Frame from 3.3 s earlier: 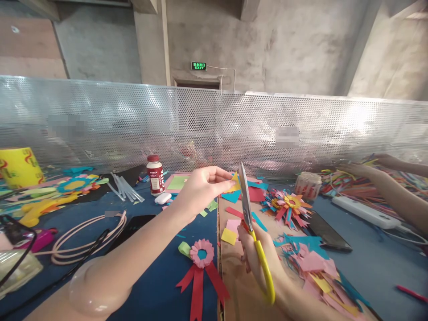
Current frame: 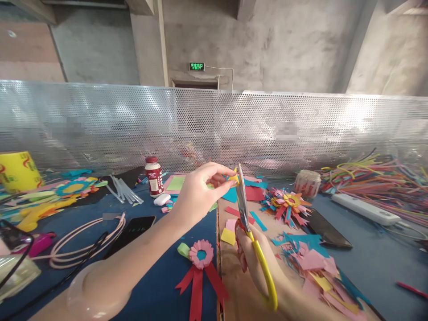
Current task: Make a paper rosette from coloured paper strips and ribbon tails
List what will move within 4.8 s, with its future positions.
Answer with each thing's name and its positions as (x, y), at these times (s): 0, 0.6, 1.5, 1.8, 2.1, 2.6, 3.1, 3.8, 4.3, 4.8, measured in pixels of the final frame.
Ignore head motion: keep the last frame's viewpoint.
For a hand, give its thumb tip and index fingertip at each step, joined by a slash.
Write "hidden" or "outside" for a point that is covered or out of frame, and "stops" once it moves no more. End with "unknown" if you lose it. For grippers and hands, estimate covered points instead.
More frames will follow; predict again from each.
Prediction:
scissors with yellow and red handles: (249, 232) (249, 232) (249, 233) (255, 213) (260, 198) (249, 217) stops
small folded yellow paper piece: (235, 177) (234, 176) (234, 178) (234, 177) (224, 177) (211, 207) (220, 232) stops
left hand: (234, 182)/(236, 177) (234, 182)/(235, 175) (235, 181)/(236, 176) (233, 182)/(235, 176) (223, 179)/(225, 176) (210, 209)/(215, 205) (217, 228)/(220, 209) (222, 228)/(225, 222) (224, 231)/(223, 235) (221, 227)/(222, 229)

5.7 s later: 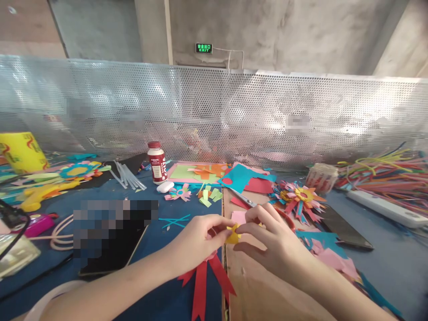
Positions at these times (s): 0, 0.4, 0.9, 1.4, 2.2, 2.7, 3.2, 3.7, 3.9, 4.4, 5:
small folded yellow paper piece: (233, 235) (233, 231) (233, 228) (236, 229) (236, 226) stops
left hand: (233, 229)/(239, 226) (235, 234)/(243, 228) (235, 233)/(240, 223) (234, 233)/(235, 230) (235, 235)/(231, 233) (230, 230)/(229, 230) (231, 218)/(233, 233) (233, 226)/(232, 236) (232, 225)/(230, 235) (235, 231)/(232, 231) (234, 229)/(233, 228)
right hand: (238, 244)/(237, 236) (243, 238)/(236, 240) (241, 234)/(238, 237) (241, 225)/(241, 230) (239, 229)/(239, 230) (242, 226)/(245, 230) (246, 225)/(249, 229) (245, 228)/(246, 233) (244, 225)/(244, 230) stops

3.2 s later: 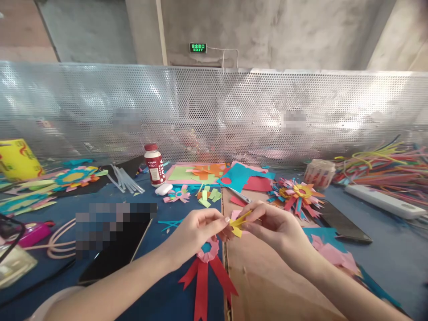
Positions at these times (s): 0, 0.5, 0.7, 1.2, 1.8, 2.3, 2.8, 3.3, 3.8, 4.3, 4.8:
left hand: (230, 218)/(233, 233) (232, 226)/(232, 236) (231, 225)/(230, 235) (234, 231)/(231, 231) (233, 229)/(233, 228) (231, 226)/(231, 228) (235, 228)/(233, 231) (231, 225)/(232, 230) (235, 231)/(233, 233) (230, 226)/(231, 231) (232, 228)/(232, 230)
right hand: (245, 225)/(248, 229) (244, 227)/(245, 233) (243, 225)/(243, 230) (242, 224)/(244, 229) (241, 226)/(242, 230) (240, 221)/(248, 219) (238, 221)/(246, 212) (236, 220)/(234, 224) (237, 219)/(235, 230) (238, 216)/(237, 229) (240, 216)/(239, 228)

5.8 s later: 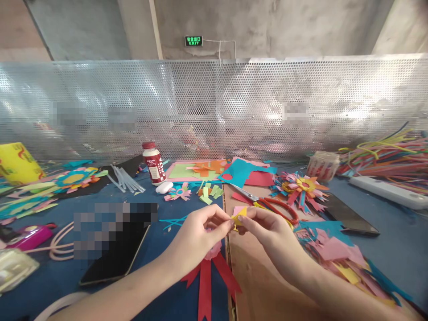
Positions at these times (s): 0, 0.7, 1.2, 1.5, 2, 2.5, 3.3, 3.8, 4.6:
small folded yellow paper piece: (238, 218) (239, 217) (240, 219) (238, 220) (238, 220) (238, 223) (236, 230) (236, 229) (234, 220)
right hand: (240, 215)/(239, 228) (237, 219)/(236, 229) (240, 217)/(242, 232) (239, 220)/(247, 235) (243, 213)/(239, 231) (240, 215)/(241, 228) (236, 237)/(230, 228) (237, 233)/(229, 229) (236, 223)/(236, 231)

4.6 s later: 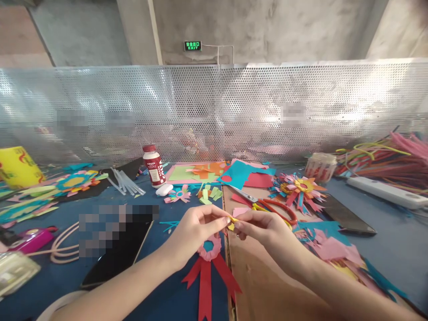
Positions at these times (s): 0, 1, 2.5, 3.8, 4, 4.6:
left hand: (229, 219)/(232, 222) (229, 218)/(231, 221) (227, 216)/(228, 219) (233, 225)/(232, 230) (235, 225)/(235, 228) (232, 223)/(235, 224)
right hand: (235, 224)/(235, 231) (233, 224)/(227, 225) (233, 222)/(229, 226) (231, 227)/(233, 236) (235, 225)/(239, 237) (237, 222)/(239, 233)

